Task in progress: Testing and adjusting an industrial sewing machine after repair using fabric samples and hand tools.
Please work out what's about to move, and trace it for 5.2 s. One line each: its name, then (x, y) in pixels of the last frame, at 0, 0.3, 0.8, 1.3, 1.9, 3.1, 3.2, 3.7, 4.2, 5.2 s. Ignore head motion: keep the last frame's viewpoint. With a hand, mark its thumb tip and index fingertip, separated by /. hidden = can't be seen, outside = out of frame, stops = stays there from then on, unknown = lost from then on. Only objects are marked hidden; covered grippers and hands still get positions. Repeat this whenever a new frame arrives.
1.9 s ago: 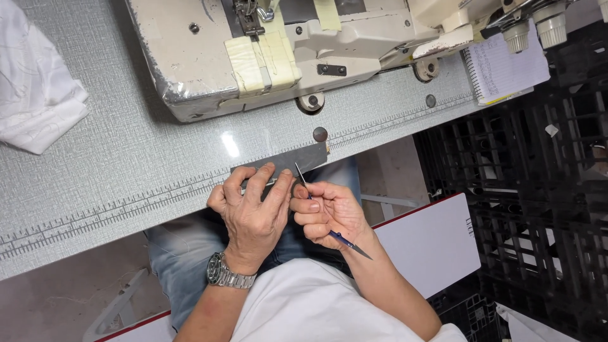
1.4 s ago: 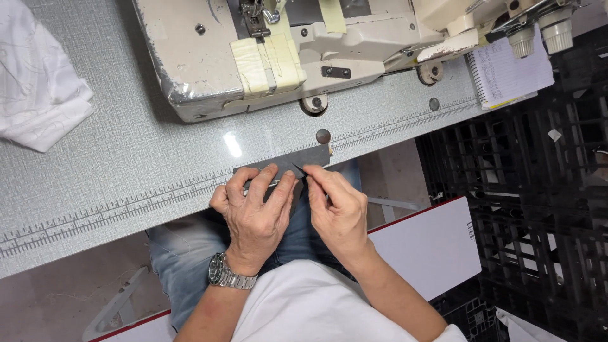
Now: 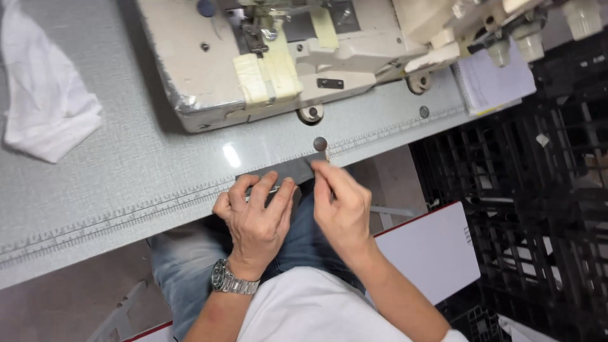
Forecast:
blue-handled thread snips: (326, 189) (333, 178) (324, 196) (319, 194) (330, 176) (373, 203) (368, 209) (361, 215) (337, 205) (318, 189)
left hand: (293, 187)/(292, 182) (292, 189)/(291, 185) (292, 186)/(292, 182) (292, 186)/(292, 182) (293, 186)/(294, 182) (318, 232)/(316, 215) (319, 220)/(321, 205) (323, 214)/(325, 232) (292, 193)/(292, 187) (293, 185)/(290, 183)
right hand: (320, 173)/(309, 164) (324, 165)/(315, 158) (312, 183)/(304, 174) (314, 183)/(301, 174) (326, 164)/(315, 154) (421, 177)/(403, 180) (410, 186)/(396, 187) (330, 229)/(324, 206) (326, 185)/(316, 171) (315, 181)/(302, 171)

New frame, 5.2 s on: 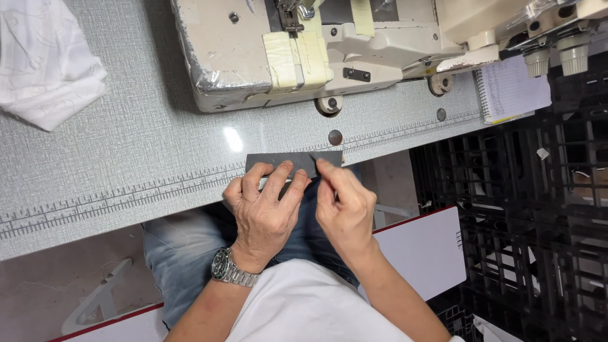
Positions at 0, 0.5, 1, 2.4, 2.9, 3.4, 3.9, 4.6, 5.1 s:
blue-handled thread snips: (331, 184) (338, 185) (335, 181) (331, 196) (353, 178) (338, 194) (336, 193) (340, 195) (334, 181)
right hand: (328, 175)/(316, 163) (335, 174)/(324, 162) (335, 174)/(324, 162) (327, 186)/(316, 174) (342, 162)/(332, 153) (330, 182)/(318, 174) (332, 185)/(319, 172) (330, 181)/(323, 171) (332, 174)/(321, 163)

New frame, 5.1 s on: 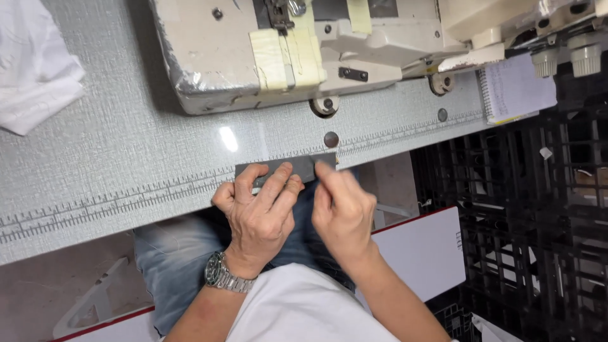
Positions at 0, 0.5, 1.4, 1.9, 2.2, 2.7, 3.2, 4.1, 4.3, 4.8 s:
blue-handled thread snips: (329, 187) (333, 182) (326, 200) (339, 180) (337, 178) (346, 201) (330, 231) (329, 231) (332, 237) (332, 192)
left hand: (295, 181)/(298, 183) (301, 185)/(300, 183) (305, 187)/(304, 184) (298, 188)/(304, 185) (301, 188)/(305, 186) (306, 187)/(305, 185) (303, 184)/(303, 184) (295, 185)/(304, 182) stops
right hand: (327, 179)/(315, 168) (330, 173)/(320, 159) (322, 189)/(311, 178) (338, 169)/(327, 157) (336, 168)/(325, 156) (335, 181)/(328, 170) (314, 190)/(308, 194) (313, 187)/(308, 190) (324, 194)/(316, 190) (326, 176)/(317, 171)

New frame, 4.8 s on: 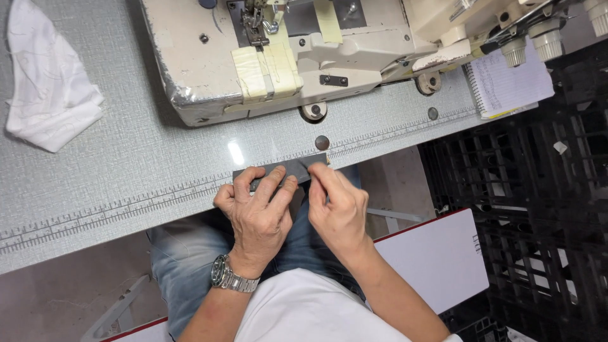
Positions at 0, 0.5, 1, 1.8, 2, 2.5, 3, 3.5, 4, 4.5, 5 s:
blue-handled thread snips: (322, 190) (324, 186) (319, 192) (326, 181) (322, 183) (329, 191) (319, 196) (328, 173) (331, 193) (318, 188) (328, 185)
right hand: (316, 175)/(307, 171) (319, 173)/(309, 166) (315, 181)/(306, 174) (323, 168)/(312, 161) (318, 174)/(309, 164) (314, 179)/(305, 173) (314, 184)/(304, 178) (325, 161)/(316, 153) (320, 178)/(312, 171) (315, 178)/(305, 170) (322, 171)/(314, 164)

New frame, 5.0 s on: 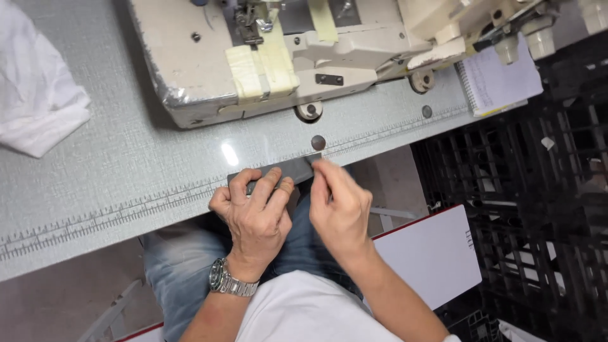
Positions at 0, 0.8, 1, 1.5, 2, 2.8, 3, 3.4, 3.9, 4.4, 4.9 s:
blue-handled thread snips: (325, 185) (325, 196) (321, 195) (318, 193) (324, 177) (328, 232) (326, 232) (325, 232) (336, 201) (321, 177) (312, 203)
right hand: (319, 171)/(310, 165) (313, 182)/(305, 176) (312, 183)/(301, 177) (314, 181)/(302, 174) (319, 166)/(311, 157) (309, 190)/(311, 200) (309, 190)/(312, 200) (309, 191)/(310, 201) (319, 186)/(315, 175) (318, 166)/(307, 158) (306, 190)/(296, 182)

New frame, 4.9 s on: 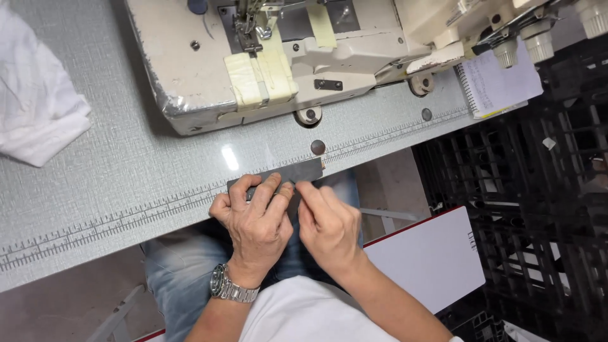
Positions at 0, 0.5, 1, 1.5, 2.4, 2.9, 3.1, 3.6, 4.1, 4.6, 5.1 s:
blue-handled thread snips: (313, 208) (328, 174) (318, 197) (315, 207) (326, 182) (317, 194) (343, 185) (326, 255) (314, 237) (310, 201) (307, 184)
left hand: (277, 193)/(291, 189) (276, 194)/(292, 191) (283, 189)/(293, 189) (286, 188)/(293, 188) (281, 190)/(292, 189) (277, 192)/(291, 189) (277, 192)/(290, 190) (285, 207)/(290, 191) (286, 181)/(286, 165) (278, 106)/(272, 113) (260, 57)/(274, 97)
right hand: (306, 195)/(296, 187) (324, 164)/(316, 155) (312, 185)/(302, 178) (313, 196)/(302, 188) (324, 174)/(315, 164) (312, 186)/(304, 177) (336, 166)/(328, 159) (294, 204)/(299, 218) (285, 179)/(285, 191) (279, 134)/(269, 151) (281, 118)/(265, 134)

